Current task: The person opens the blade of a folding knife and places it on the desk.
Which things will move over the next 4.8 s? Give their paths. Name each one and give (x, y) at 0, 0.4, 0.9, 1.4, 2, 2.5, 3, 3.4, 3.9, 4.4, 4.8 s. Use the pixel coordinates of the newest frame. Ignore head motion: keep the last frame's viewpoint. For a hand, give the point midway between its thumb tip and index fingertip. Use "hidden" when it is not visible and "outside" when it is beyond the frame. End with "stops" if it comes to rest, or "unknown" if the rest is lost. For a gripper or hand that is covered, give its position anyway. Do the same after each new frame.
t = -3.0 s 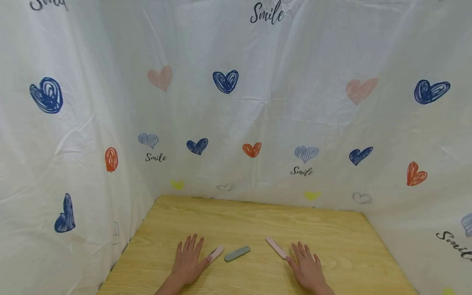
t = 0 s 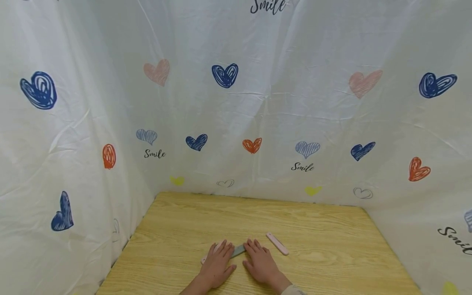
green folding knife: (238, 250) (242, 258) (244, 263) (246, 262) (246, 259) (247, 258) (245, 258) (245, 258) (247, 263) (250, 267) (253, 270)
left hand: (233, 259) (233, 263) (234, 266) (236, 265) (239, 262) (239, 261) (238, 261) (238, 261) (240, 266) stops
right hand: (241, 256) (246, 261) (247, 267) (247, 264) (248, 261) (245, 259) (243, 259) (244, 259) (244, 260) (246, 251) (250, 248)

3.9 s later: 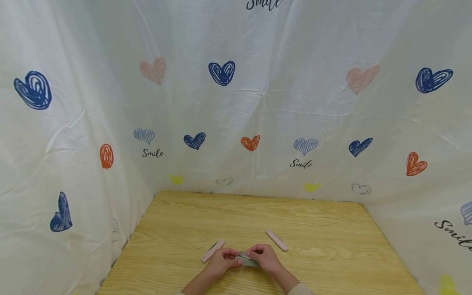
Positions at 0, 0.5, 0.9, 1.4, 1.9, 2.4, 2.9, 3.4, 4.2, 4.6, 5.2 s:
green folding knife: (247, 261) (250, 264) (252, 267) (250, 260) (250, 246) (250, 248) (252, 249) (253, 250) (251, 251) (250, 253) (255, 251)
left hand: (239, 263) (239, 264) (238, 265) (231, 257) (228, 248) (228, 248) (229, 250) (229, 250) (227, 249) (224, 247) (212, 246)
right hand: (244, 257) (246, 248) (249, 246) (262, 244) (267, 244) (269, 251) (274, 254) (272, 255) (272, 256) (272, 255) (257, 241)

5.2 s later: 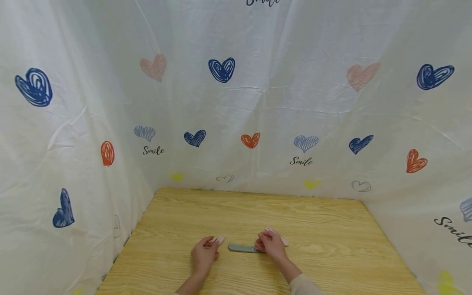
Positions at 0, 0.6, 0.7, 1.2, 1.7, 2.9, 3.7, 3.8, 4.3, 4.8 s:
pink folding knife: (217, 243) (217, 243) (217, 243) (215, 243) (215, 243) (228, 237) (237, 243) (238, 243) (238, 242) (241, 253)
left hand: (213, 242) (199, 246) (200, 247) (204, 249) (206, 251) (219, 244) (226, 245) (227, 245) (223, 236) (234, 239)
right hand: (257, 238) (231, 237) (228, 237) (220, 241) (218, 243) (230, 234) (236, 246) (238, 246) (239, 249) (237, 252)

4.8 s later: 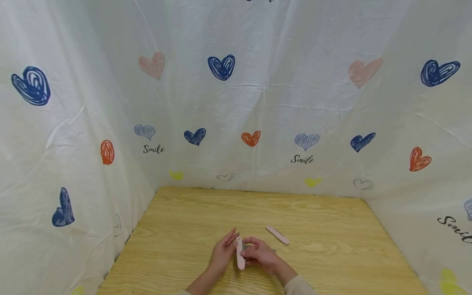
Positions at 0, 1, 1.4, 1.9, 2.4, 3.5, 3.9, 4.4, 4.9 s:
pink folding knife: (240, 253) (247, 241) (247, 242) (246, 244) (246, 245) (251, 261) (250, 262) (253, 269) (249, 263)
left hand: (234, 238) (238, 244) (235, 242) (237, 243) (238, 244) (242, 257) (239, 259) (241, 263) (230, 256)
right hand: (238, 251) (247, 241) (245, 245) (245, 247) (245, 246) (243, 256) (246, 251) (244, 253) (258, 244)

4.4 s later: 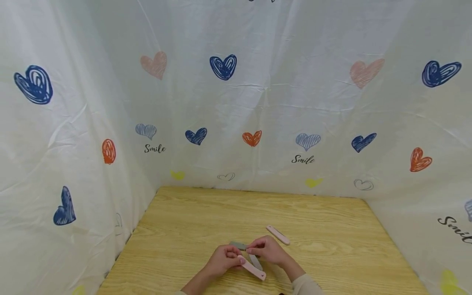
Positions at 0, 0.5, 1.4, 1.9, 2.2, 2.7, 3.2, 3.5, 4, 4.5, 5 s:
pink folding knife: (254, 269) (250, 263) (248, 248) (250, 252) (250, 253) (252, 256) stops
left hand: (241, 263) (231, 256) (226, 247) (228, 250) (227, 251) (228, 253) (225, 251) (226, 252) (220, 242) (232, 228) (241, 226)
right hand: (245, 253) (259, 243) (267, 246) (270, 251) (271, 259) (271, 261) (271, 261) (271, 262) (275, 260) (288, 252) (289, 250)

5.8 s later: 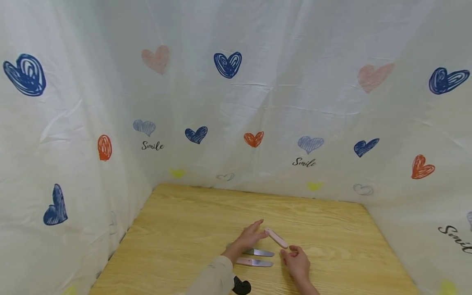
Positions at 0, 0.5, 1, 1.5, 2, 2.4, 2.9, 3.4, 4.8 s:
pink folding knife: (277, 238) (276, 238) (272, 238) (269, 239) (267, 236) (263, 236) (257, 232) (260, 234) (261, 239)
left hand: (264, 229) (269, 234) (263, 232) (260, 234) (258, 232) (253, 235) (250, 226) (253, 230) (255, 242)
right hand: (286, 253) (284, 252) (279, 252) (276, 251) (273, 244) (270, 240) (261, 240) (257, 241) (261, 239)

